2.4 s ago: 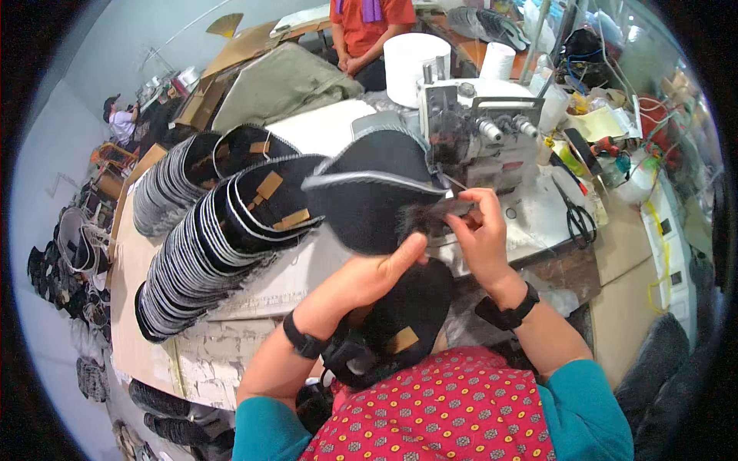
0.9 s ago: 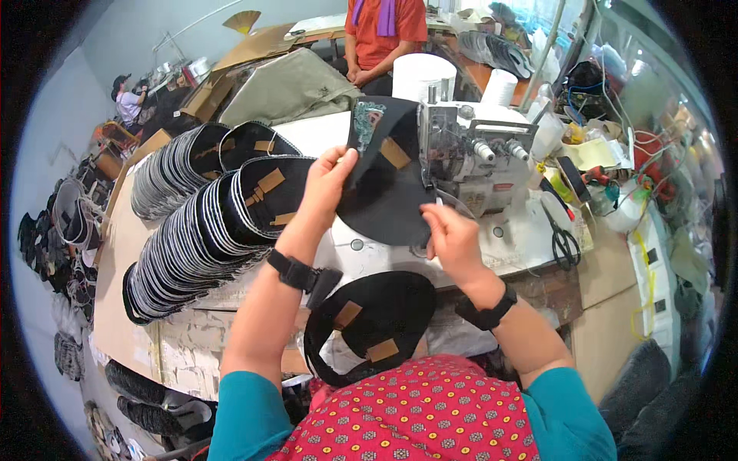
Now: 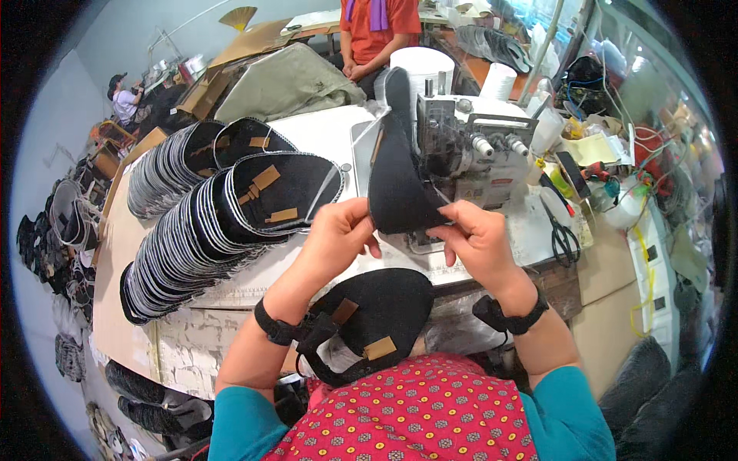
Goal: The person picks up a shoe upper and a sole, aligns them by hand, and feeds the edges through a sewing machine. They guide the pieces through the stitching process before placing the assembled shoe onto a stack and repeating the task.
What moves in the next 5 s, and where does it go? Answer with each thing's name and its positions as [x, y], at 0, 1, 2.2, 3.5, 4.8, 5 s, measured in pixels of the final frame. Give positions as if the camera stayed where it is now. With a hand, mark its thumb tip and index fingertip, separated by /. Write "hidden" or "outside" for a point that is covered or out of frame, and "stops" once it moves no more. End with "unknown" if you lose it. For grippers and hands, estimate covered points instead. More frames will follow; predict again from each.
black shoe upper: [400, 167] [392, 192] [346, 154] [297, 190] stops
black shoe upper: [371, 320] [371, 320] [360, 326] [369, 177] [403, 198] [391, 195]
left hand: [377, 223]/[383, 216] [339, 161]/[355, 163] [378, 159]/[377, 121] [334, 168]/[331, 185] [373, 186]/[376, 182] [339, 159]/[358, 160]
right hand: [437, 229]/[434, 221] [437, 253]/[433, 246] [377, 292]/[367, 268] [417, 230]/[417, 207] [446, 247]/[437, 235] [439, 258]/[430, 248]

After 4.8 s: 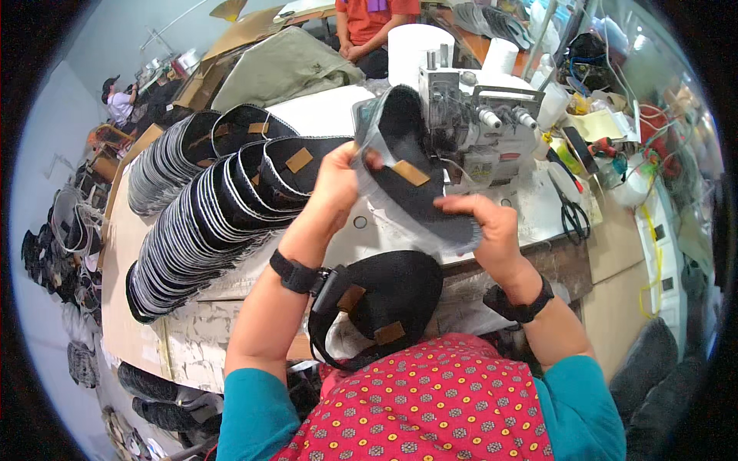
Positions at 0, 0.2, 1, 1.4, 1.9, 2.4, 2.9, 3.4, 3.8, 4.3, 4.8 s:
black shoe upper: [409, 173] [397, 170] [381, 176] [347, 131] [288, 166] stops
black shoe upper: [383, 304] [383, 304] [383, 304] [361, 312] [400, 268] [391, 154] [372, 176] [415, 149] [442, 121] [399, 160] [373, 175]
left hand: [377, 164]/[381, 160] [341, 139]/[361, 139] [408, 217]/[409, 219] [377, 142]/[389, 115] [287, 217]/[287, 201] [343, 131]/[360, 127] [372, 197]/[371, 214] [383, 196]/[390, 178] [394, 175]/[393, 128] [342, 138]/[357, 148] [338, 179]/[342, 197]
right hand: [456, 224]/[446, 212] [449, 236]/[439, 225] [447, 206]/[455, 180] [384, 275]/[373, 249] [473, 220]/[475, 210] [437, 184]/[433, 176] [438, 198]/[438, 178] [445, 205]/[446, 199] [436, 193]/[433, 186] [450, 225]/[444, 219] [442, 201]/[439, 179]

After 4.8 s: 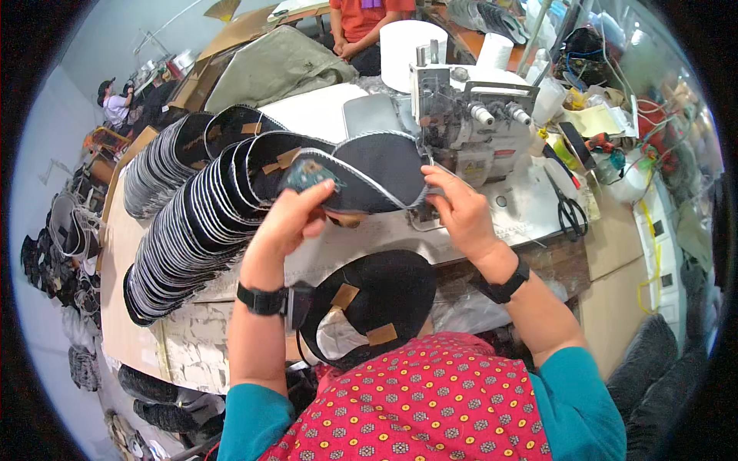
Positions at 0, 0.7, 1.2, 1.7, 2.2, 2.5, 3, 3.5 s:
black shoe upper: [360, 175] [356, 187] [346, 120] [280, 169] [295, 170] stops
black shoe upper: [371, 305] [371, 305] [371, 305] [382, 291] [382, 151] [359, 150] [389, 148] [442, 142]
left hand: [328, 178]/[333, 197] [365, 198]/[386, 209] [335, 121]/[308, 104] [283, 208]/[282, 204] [332, 124]/[350, 124] [317, 139]/[317, 158] [376, 206]/[392, 185] [386, 172]/[380, 133]
right hand: [434, 199]/[431, 177] [447, 219]/[453, 204] [410, 239]/[410, 227] [430, 245]/[434, 239] [431, 174]/[425, 170] [415, 204]/[417, 182] [436, 196]/[434, 184] [431, 194]/[428, 188]

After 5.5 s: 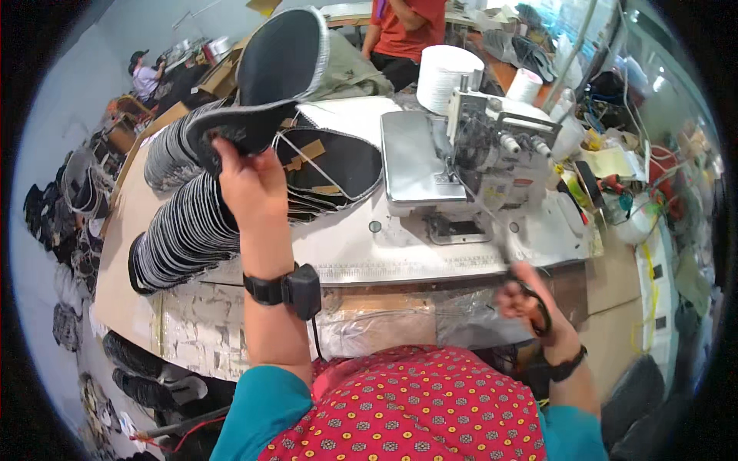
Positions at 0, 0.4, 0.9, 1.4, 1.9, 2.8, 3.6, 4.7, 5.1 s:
black shoe upper: [263, 92] [284, 116] [334, 174] [385, 282] [367, 247] [365, 250] [364, 252] [360, 255] [309, 78]
black-handled scissors: [519, 282] [466, 238] [549, 237] stops
white oblong wax block: [570, 214] [570, 214] [557, 211] [554, 213] [416, 250] [413, 248] [569, 213] stops
left hand: [214, 142]/[231, 118] [234, 162]/[247, 141] [284, 208]/[295, 195] [339, 297]/[323, 274] [377, 262]/[373, 226] [386, 281]/[366, 217] [375, 285]/[358, 220] [293, 278]/[296, 277] [251, 158]/[256, 143]
right hand: [514, 293]/[504, 275] [473, 226]/[466, 244] [556, 232]/[565, 226] [547, 230]/[558, 218] [417, 262]/[424, 240] [420, 261]/[422, 239] [568, 216]/[580, 208] [526, 344]/[525, 353] [544, 348]/[539, 354]

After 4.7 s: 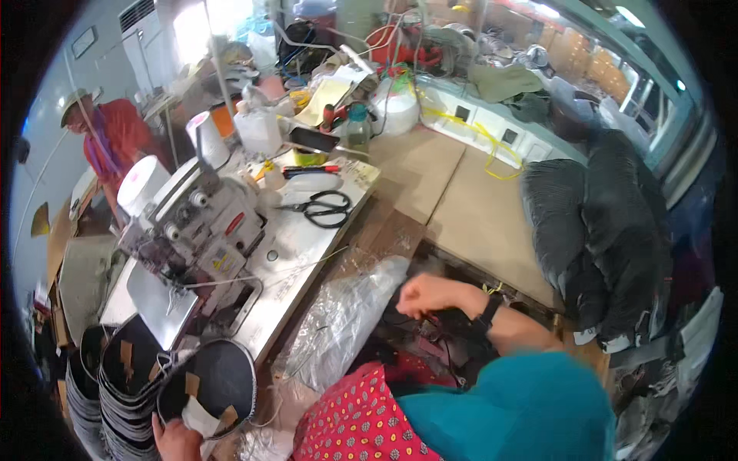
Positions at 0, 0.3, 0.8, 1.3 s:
black shoe upper: [208, 390] [73, 307] [114, 356] [127, 348]
yellow plastic string: [490, 148] [490, 148] [495, 148] [469, 160]
left hand: [196, 443]/[197, 440] [101, 394]/[94, 383] [134, 397]/[119, 391] [189, 413]/[185, 397]
right hand: [398, 309]/[409, 313] [428, 284]/[431, 290] [481, 189]/[484, 183] [470, 218]/[471, 217]

